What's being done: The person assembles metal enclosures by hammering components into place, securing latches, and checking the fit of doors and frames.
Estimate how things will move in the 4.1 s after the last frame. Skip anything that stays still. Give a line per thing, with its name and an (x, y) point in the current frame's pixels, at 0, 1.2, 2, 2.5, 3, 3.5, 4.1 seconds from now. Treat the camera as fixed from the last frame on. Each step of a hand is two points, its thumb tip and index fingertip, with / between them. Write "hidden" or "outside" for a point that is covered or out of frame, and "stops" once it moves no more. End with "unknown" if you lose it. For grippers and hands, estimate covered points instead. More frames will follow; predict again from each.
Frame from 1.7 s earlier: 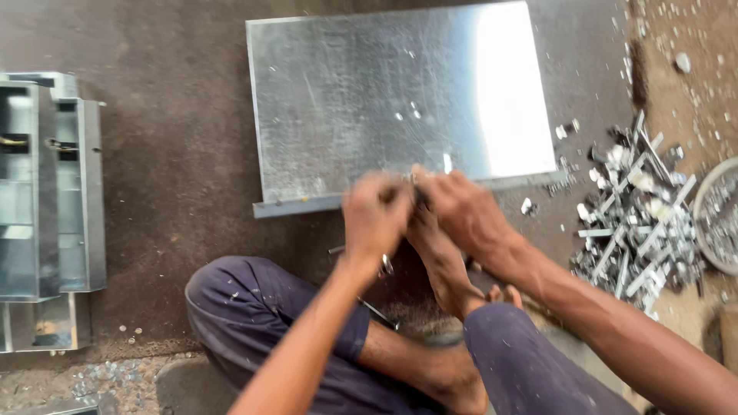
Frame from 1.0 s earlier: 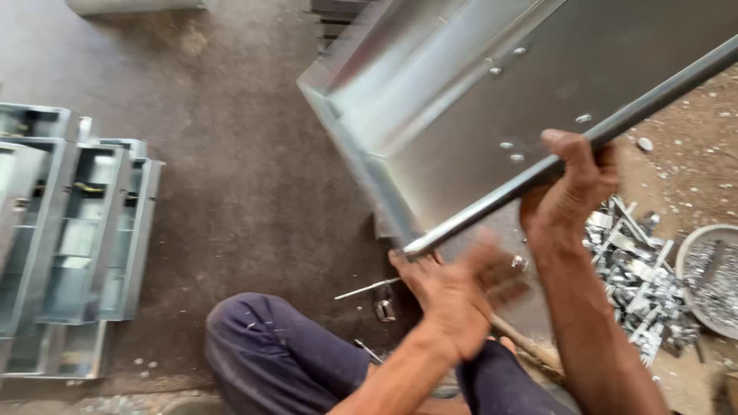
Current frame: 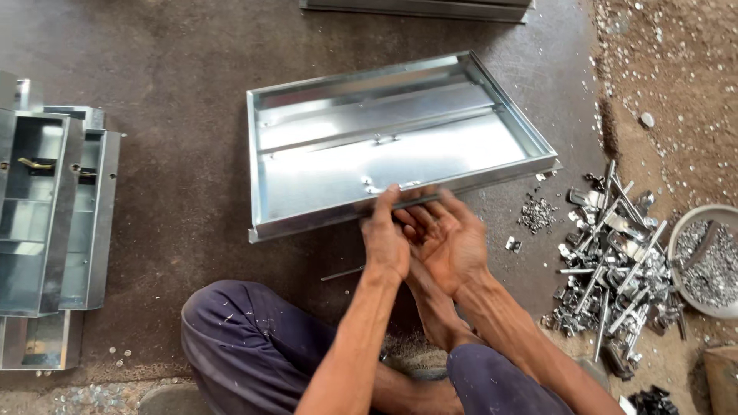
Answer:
galvanized sheet-metal door panel: (392, 144) (387, 137) (386, 127) stops
wooden-handled hammer: (487, 281) (487, 281) (487, 281) (530, 317) (450, 217) (449, 205) (450, 197)
left hand: (396, 194)/(402, 199) (385, 201)/(389, 200) (393, 206)/(391, 204) (382, 206)/(384, 204) (383, 206)/(379, 200) (385, 200)/(374, 190) (386, 202)/(376, 193)
right hand: (446, 195)/(414, 197) (479, 186)/(484, 185) (484, 201)/(485, 200) (557, 352)/(566, 340) (482, 269)/(479, 280) (476, 253)/(480, 277) (477, 252)/(485, 274)

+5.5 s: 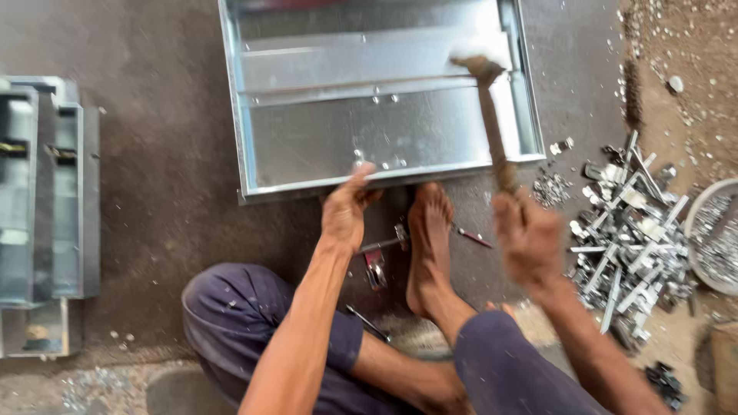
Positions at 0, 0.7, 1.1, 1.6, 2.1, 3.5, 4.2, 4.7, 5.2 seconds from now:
galvanized sheet-metal door panel: (381, 83) (408, 71) (429, 75) (426, 85) (430, 76) (462, 55) stops
wooden-handled hammer: (494, 133) (520, 102) (483, 193) (469, 196) (478, 194) (627, 229) stops
small shiny metal latch bracket: (519, 215) (519, 215) (519, 215) (519, 215) (519, 215) (539, 208) (524, 200) (517, 193) (514, 192)
left hand: (362, 170)/(356, 160) (405, 162)/(402, 165) (390, 176)/(377, 160) (391, 176)/(377, 162) (390, 173)/(372, 158) (530, 207)/(534, 203) (517, 205)/(520, 197) (513, 200)/(512, 185) (511, 202)/(510, 192)
right hand: (492, 202)/(497, 219) (506, 146)/(509, 149) (490, 251)/(483, 257) (481, 238)/(488, 256) (487, 264)/(494, 267) (582, 209)/(585, 212) (573, 201)/(573, 197) (541, 208)/(539, 197) (523, 205)/(523, 200)

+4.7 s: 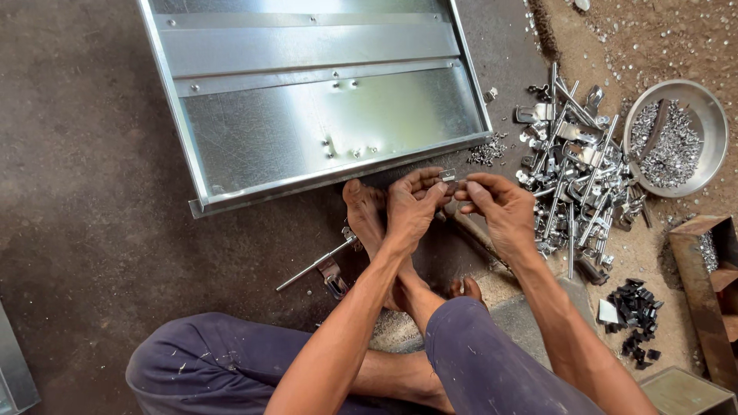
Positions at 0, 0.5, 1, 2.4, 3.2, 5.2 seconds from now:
galvanized sheet-metal door panel: (317, 78) (317, 78) (317, 78) (317, 78) (322, 72) outside
small shiny metal latch bracket: (447, 178) (444, 178) (439, 183) (452, 194) (423, 188) hidden
left hand: (445, 186)/(441, 170) (444, 189)/(441, 179) (434, 182)/(433, 178) (443, 196)/(443, 180) (343, 180)/(360, 154) outside
right hand: (473, 187)/(469, 176) (454, 190)/(455, 183) (448, 199)/(450, 189) (461, 196)/(457, 190) (439, 192)/(429, 178) outside

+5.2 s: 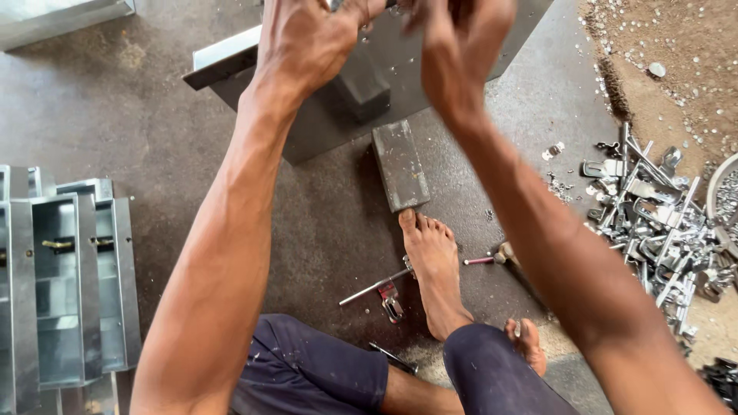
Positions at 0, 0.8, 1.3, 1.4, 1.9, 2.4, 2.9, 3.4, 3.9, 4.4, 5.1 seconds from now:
galvanized sheet-metal door panel: (381, 63) (400, 72) (408, 66) (410, 64) (420, 70) (440, 133) (440, 133) (427, 125) (410, 148) (414, 149) (425, 149)
wooden-handled hammer: (517, 271) (517, 271) (517, 271) (517, 271) (517, 271) (517, 271) (517, 271) (517, 271) (517, 271) (517, 271) (542, 306)
small shiny metal latch bracket: hidden (395, 65) (396, 65) (397, 65) (404, 94) hidden hidden hidden hidden hidden hidden
left hand: outside (383, 50)/(373, 7) (396, 50)/(392, 4) (397, 52)/(398, 2) (400, 76)/(401, 43) (417, 198)/(429, 182) (394, 182)/(395, 179) (396, 183)/(396, 178) (405, 234)/(407, 231) (404, 237)/(412, 234) (409, 241)/(415, 238)
right hand: outside (406, 69)/(411, 59) (406, 65)/(409, 56) (407, 67)/(410, 57) (408, 104)/(420, 89) (446, 180)/(438, 186) (444, 178)/(441, 181) (471, 175)/(473, 177) (483, 215)/(494, 204) (531, 280)/(542, 258) (583, 362)/(615, 322)

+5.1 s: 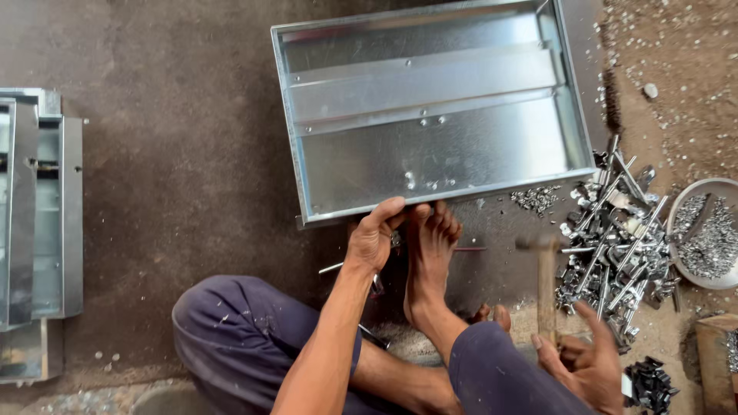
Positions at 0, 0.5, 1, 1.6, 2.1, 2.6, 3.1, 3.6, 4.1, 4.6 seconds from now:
galvanized sheet-metal door panel: (429, 113) (430, 118) (425, 118) (423, 117) (452, 115) (427, 97) (429, 93) (433, 101) (429, 97) (449, 97)
wooden-handled hammer: (547, 294) (453, 223) (437, 216) (441, 227) (517, 265) (517, 265) (517, 265) (517, 265) (514, 265) (484, 198)
left hand: (397, 208)/(403, 206) (397, 207)/(397, 200) (398, 207)/(397, 198) (398, 206)/(400, 200) (427, 173)/(426, 172) (363, 128)/(368, 131) (359, 164)/(391, 156) (350, 141)/(312, 153) (358, 165)/(330, 155) (372, 160)/(340, 146)
right hand: (541, 344)/(574, 311) (479, 268)/(472, 264) (475, 251)/(483, 277) (484, 278)/(478, 269) (513, 257)/(533, 233) (390, 193)/(396, 175) (409, 176)/(411, 159) (435, 182)/(428, 161) (529, 305)/(530, 296) (498, 255)/(489, 266)

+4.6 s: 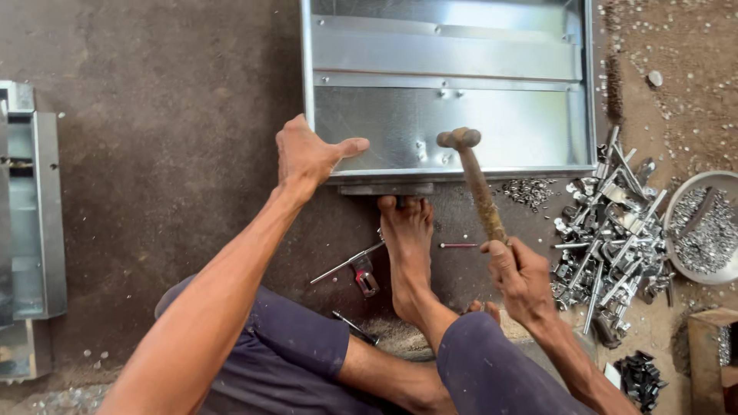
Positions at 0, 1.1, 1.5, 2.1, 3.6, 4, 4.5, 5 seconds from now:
galvanized sheet-metal door panel: (447, 78) (454, 64) (451, 98) (464, 95) (396, 147) (396, 133) stops
wooden-handled hammer: (481, 194) (639, 231) (519, 256) (532, 260) stops
sliding bolt rod with hasp: (356, 263) (356, 263) (356, 263) (356, 263) (222, 202) (378, 144) (406, 150) (355, 131)
left hand: (364, 147)/(331, 132) (366, 134)/(336, 118) (358, 127)/(310, 79) (418, 190)/(410, 151) (222, 203)/(219, 198) (421, 147)/(423, 137) (454, 154)/(453, 153) (384, 124)/(395, 118)
right hand: (495, 248)/(485, 257) (548, 253)/(531, 256) (524, 292)/(531, 306) (438, 209)/(435, 201) (478, 265)/(459, 279) (562, 164)/(562, 156) (545, 169)/(543, 166) (522, 135)/(530, 131)

